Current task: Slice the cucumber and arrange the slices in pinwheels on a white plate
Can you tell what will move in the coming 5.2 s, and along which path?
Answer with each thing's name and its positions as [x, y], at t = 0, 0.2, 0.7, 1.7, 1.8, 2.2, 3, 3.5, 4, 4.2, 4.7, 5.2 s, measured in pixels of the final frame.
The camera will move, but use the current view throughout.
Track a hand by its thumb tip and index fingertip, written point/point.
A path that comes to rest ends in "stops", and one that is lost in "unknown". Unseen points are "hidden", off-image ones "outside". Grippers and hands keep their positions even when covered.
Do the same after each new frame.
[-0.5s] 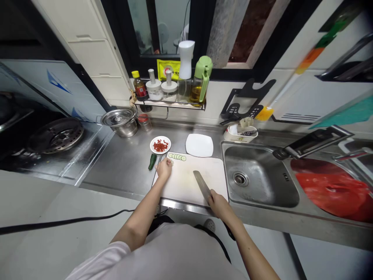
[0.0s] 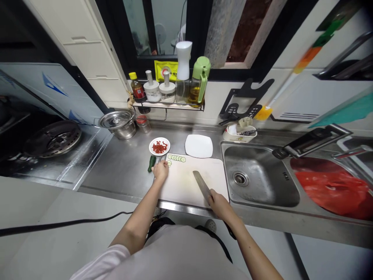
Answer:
kitchen knife: [203, 187] [203, 186] [203, 182] [201, 178] [200, 179] [196, 183] [192, 183] stops
round cucumber slice: [183, 159] [183, 159] [183, 160] [182, 168] [182, 170] stops
left hand: [166, 165]/[168, 164] [166, 165]/[168, 164] [178, 161]/[179, 158] [181, 166]/[181, 166] [181, 167]/[182, 167] [180, 168]/[182, 168] stops
right hand: [210, 196]/[209, 197] [210, 195]/[209, 196] [210, 191]/[209, 193] [207, 187]/[206, 188] [207, 188]/[205, 188] [204, 192]/[202, 192] [201, 192]/[199, 192] [202, 192]/[200, 191] [203, 193]/[198, 189] stops

